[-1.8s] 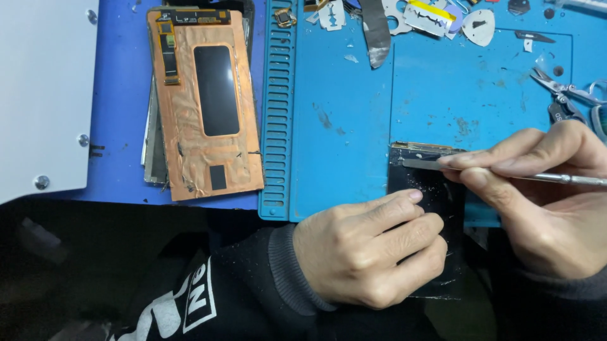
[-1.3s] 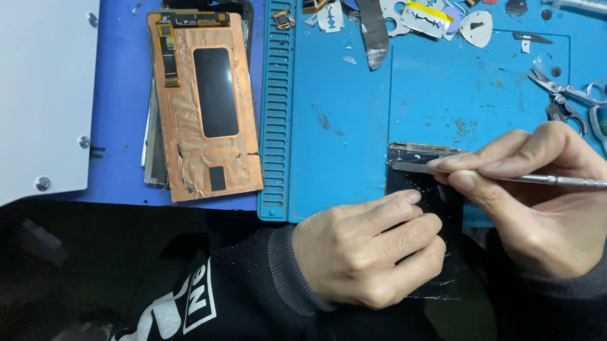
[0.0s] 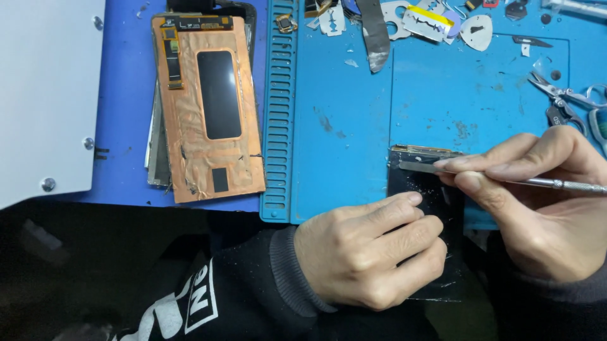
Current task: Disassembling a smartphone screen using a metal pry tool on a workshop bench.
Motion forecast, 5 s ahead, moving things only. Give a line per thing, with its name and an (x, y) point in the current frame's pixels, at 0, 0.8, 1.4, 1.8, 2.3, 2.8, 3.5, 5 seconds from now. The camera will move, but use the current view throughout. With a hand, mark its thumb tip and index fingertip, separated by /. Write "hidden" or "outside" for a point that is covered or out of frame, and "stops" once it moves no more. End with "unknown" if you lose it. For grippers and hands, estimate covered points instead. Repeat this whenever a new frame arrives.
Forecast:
right hand: (466, 182)/(511, 174) (462, 178)/(508, 168) (474, 174)/(518, 165) (466, 176)/(514, 170) (471, 178)/(518, 167) (463, 177)/(511, 169) (477, 175)/(520, 169) (461, 177)/(506, 171)

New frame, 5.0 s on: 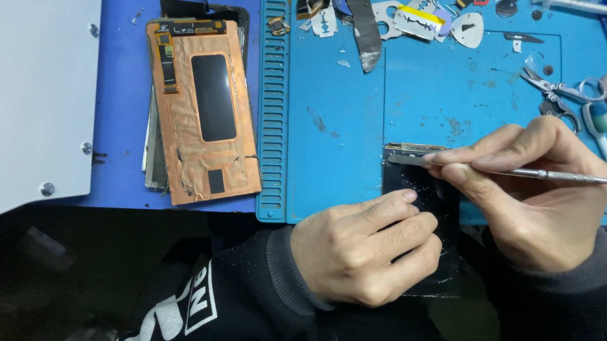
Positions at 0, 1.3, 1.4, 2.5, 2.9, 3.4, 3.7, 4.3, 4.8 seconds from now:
metal pry tool with flat blade: (506, 171) (516, 175) (505, 172) (519, 172) (506, 171) (509, 173) (504, 172) (543, 177) (530, 178)
right hand: (453, 174)/(496, 167) (461, 176)/(505, 170) (453, 174)/(499, 166) (465, 173)/(513, 167) (445, 174)/(493, 171) (451, 178)/(495, 172) (443, 177)/(491, 174) (493, 173)/(540, 163) (474, 177)/(525, 170)

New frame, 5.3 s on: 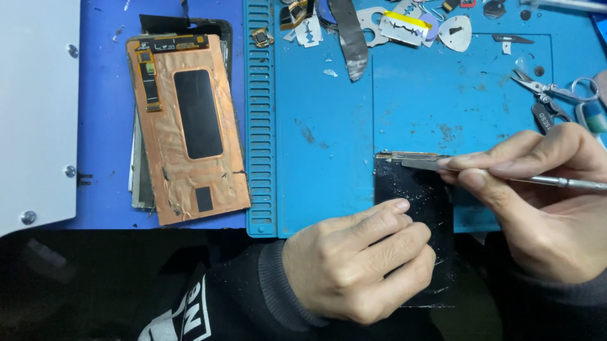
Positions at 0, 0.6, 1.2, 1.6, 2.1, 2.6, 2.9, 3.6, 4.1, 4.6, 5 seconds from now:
metal pry tool with flat blade: (520, 178) (510, 176) (514, 176) (510, 174) (512, 174) (510, 174) (506, 174) (512, 175) stops
right hand: (471, 179)/(518, 166) (457, 179)/(504, 169) (462, 177)/(507, 169) (456, 177)/(503, 170) (459, 177)/(503, 170) (456, 175)/(501, 172) (451, 177)/(499, 170) (456, 177)/(502, 173) (458, 174)/(507, 168) (461, 176)/(507, 174) (457, 174)/(499, 171)

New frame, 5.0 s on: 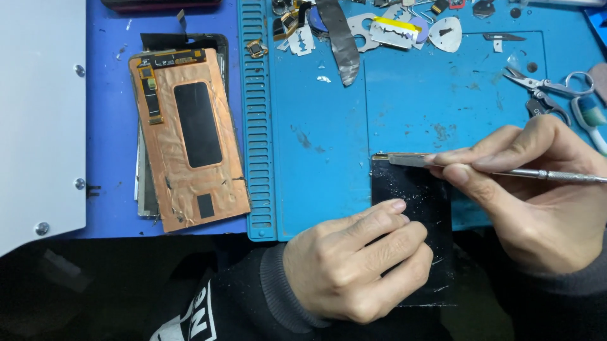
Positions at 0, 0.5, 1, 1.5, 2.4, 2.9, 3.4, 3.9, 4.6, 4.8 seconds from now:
metal pry tool with flat blade: (507, 171) (509, 168) (512, 170) (513, 171) (522, 181) (524, 184) (532, 183) (537, 176) (515, 170) (525, 172)
left hand: (421, 243)/(418, 251) (421, 246)/(417, 252) (421, 245)/(419, 249) (421, 246)/(421, 249) (427, 239)/(411, 247) (426, 243)/(412, 252) (427, 246)/(414, 252) (424, 255)/(424, 265) (422, 246)/(423, 250) (426, 252)/(433, 253)
right hand: (452, 173)/(494, 168) (456, 170)/(503, 163) (461, 172)/(505, 167) (459, 172)/(502, 169) (446, 182)/(483, 188) (445, 184)/(482, 190) (449, 185)/(489, 190) (451, 183)/(494, 182) (458, 176)/(503, 172) (457, 177)/(508, 178)

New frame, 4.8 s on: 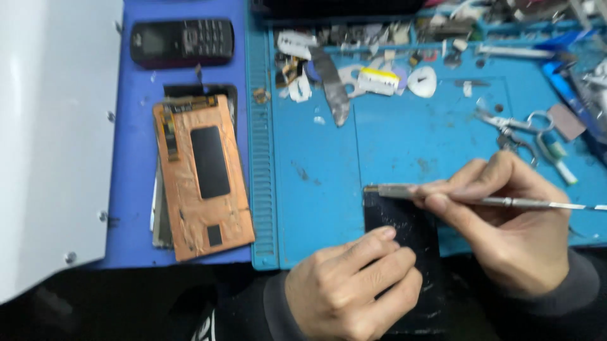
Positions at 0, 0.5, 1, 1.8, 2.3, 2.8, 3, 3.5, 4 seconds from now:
metal pry tool with flat blade: (487, 201) (491, 201) (497, 203) (483, 190) (479, 187) (478, 190) (473, 191) stops
left hand: (409, 271)/(414, 272) (396, 247)/(400, 263) (406, 263)/(405, 269) (404, 259)/(405, 264) (399, 253)/(398, 258) stops
right hand: (434, 207)/(475, 206) (429, 206)/(459, 208) (432, 210)/(464, 211) (438, 196)/(473, 189) (438, 191)/(471, 184) (438, 193)/(471, 187) (434, 194)/(469, 190) stops

